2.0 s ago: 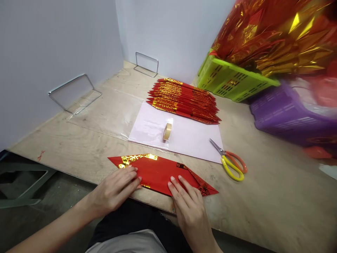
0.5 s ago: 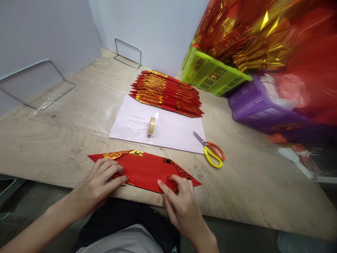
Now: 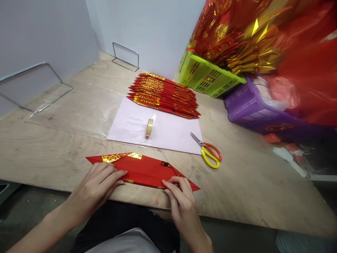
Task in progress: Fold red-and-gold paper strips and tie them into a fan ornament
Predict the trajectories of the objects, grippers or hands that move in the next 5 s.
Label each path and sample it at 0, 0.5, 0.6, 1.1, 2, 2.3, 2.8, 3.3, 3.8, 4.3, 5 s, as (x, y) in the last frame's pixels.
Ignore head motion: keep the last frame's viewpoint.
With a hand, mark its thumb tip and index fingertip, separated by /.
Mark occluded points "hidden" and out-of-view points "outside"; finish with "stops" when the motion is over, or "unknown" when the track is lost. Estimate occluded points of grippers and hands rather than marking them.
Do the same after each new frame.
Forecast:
left hand: (118, 181)/(125, 176) (118, 174)/(115, 176) (118, 171)/(115, 175) (120, 167)/(115, 172) (119, 167)/(113, 174) (120, 167)/(113, 175) (120, 167)/(113, 174) (119, 168)/(113, 173) (120, 168)/(114, 172) (120, 167)/(115, 170) (119, 168)/(110, 169)
right hand: (172, 189)/(163, 183) (171, 187)/(171, 191) (170, 185)/(171, 190) (169, 181)/(173, 190) (171, 181)/(173, 190) (172, 180)/(173, 190) (173, 180)/(173, 190) (173, 179)/(173, 190) (173, 181)/(173, 190) (169, 188)/(158, 185) (137, 172)/(156, 178)

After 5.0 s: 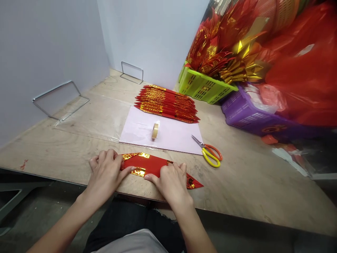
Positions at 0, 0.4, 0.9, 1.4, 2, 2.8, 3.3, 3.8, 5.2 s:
red-and-gold paper strip with pointed ends: (153, 167) (152, 167) (153, 167) (153, 168) (153, 168) (153, 169) (152, 167) (151, 168) (156, 176)
left hand: (130, 166)/(122, 167) (125, 164)/(116, 168) (150, 199)/(151, 174) (153, 202)/(162, 177) (155, 201)/(165, 176) (157, 198)/(158, 176) (118, 166)/(116, 169) (119, 164)/(110, 159) (136, 185)/(138, 181)
right hand: (147, 169)/(163, 176) (147, 170)/(163, 175) (156, 174)/(163, 177) (170, 200)/(170, 183) (182, 182)/(185, 189) (161, 174)/(161, 180) (154, 173)/(159, 177) (156, 172)/(154, 164) (161, 186)/(153, 178)

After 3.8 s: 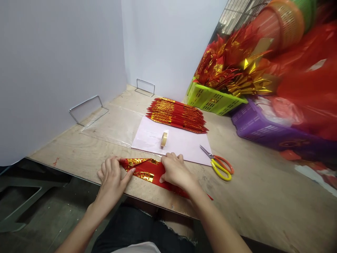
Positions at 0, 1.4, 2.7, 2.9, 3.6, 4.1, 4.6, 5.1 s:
red-and-gold paper strip with pointed ends: (160, 174) (164, 181) stops
left hand: (131, 167)/(124, 162) (146, 188)/(147, 185) (143, 178)/(141, 183) (143, 176)/(139, 179) (143, 173)/(137, 178) stops
right hand: (164, 178)/(163, 170) (169, 193)/(161, 184) (189, 196)/(189, 200) (188, 192)/(190, 200) (187, 186)/(191, 200) (186, 187)/(191, 200) (187, 189)/(190, 199) (187, 191)/(191, 201)

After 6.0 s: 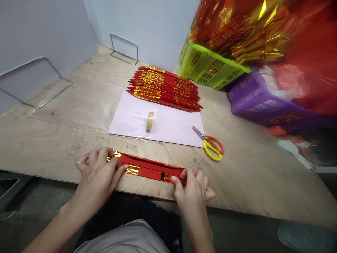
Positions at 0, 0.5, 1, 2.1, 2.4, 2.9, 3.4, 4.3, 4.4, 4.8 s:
red-and-gold paper strip with pointed ends: (150, 170) (148, 168) (147, 167) (145, 167) (144, 166) (147, 167) stops
left hand: (123, 163)/(116, 170) (123, 164)/(117, 168) (123, 164)/(117, 169) (114, 165)/(108, 169) (112, 164)/(103, 166) (145, 199)/(144, 173) (147, 199)/(158, 173) (149, 195)/(163, 173) (148, 195)/(163, 173) (149, 192)/(154, 170)
right hand: (178, 176)/(179, 180) (166, 179)/(160, 181) (149, 170)/(159, 171) (138, 169)/(146, 169) (138, 169)/(146, 169) (155, 176)/(150, 178) (177, 178)/(181, 184) (186, 181)/(192, 185) (189, 183)/(193, 187) (172, 159)/(172, 164)

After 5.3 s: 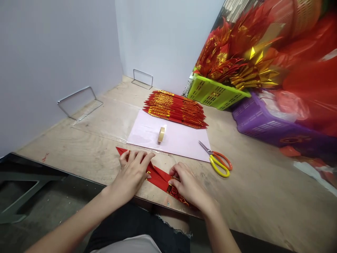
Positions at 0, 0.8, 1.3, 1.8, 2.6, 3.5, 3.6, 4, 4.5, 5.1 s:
red-and-gold paper strip with pointed ends: (158, 178) (159, 171) (157, 182) (159, 180) (143, 175) stops
left hand: (144, 169)/(152, 160) (147, 168)/(142, 167) (137, 178)/(139, 183) (139, 172)/(134, 175) (148, 183)/(156, 176) (167, 203)/(168, 179) (167, 203)/(167, 179) (176, 205)/(177, 180) (184, 209)/(180, 188) (184, 208)/(180, 187)
right hand: (174, 180)/(171, 178) (173, 175)/(169, 177) (176, 194)/(167, 195) (176, 184)/(180, 190) (166, 178)/(165, 182) (181, 183)/(182, 188) (181, 183)/(183, 187) (184, 184)/(187, 190) (192, 189)/(193, 194) (202, 192)/(197, 194)

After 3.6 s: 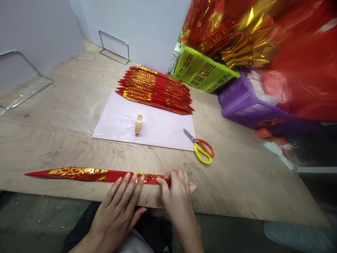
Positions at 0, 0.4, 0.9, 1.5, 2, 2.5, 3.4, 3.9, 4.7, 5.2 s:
red-and-gold paper strip with pointed ends: (115, 176) (115, 177) (116, 176) (118, 176) (120, 175) (114, 177) (116, 177) (119, 179) (162, 181) (163, 181)
left hand: (145, 205)/(144, 180) (156, 205)/(157, 179) (164, 206)/(161, 183) (164, 205)/(161, 182) (165, 205)/(161, 182) (143, 194)/(148, 179) (81, 168)/(75, 173) (77, 171)/(72, 176) (119, 170)/(115, 172) (109, 172)/(105, 175)
right hand: (163, 178)/(164, 182) (166, 179)/(169, 184) (174, 182)/(175, 187) (184, 185)/(179, 187) (177, 180)/(179, 184) (150, 174)/(148, 174) (132, 175)/(129, 174) (141, 177)/(135, 181) (149, 177)/(139, 178) (133, 171)/(133, 176)

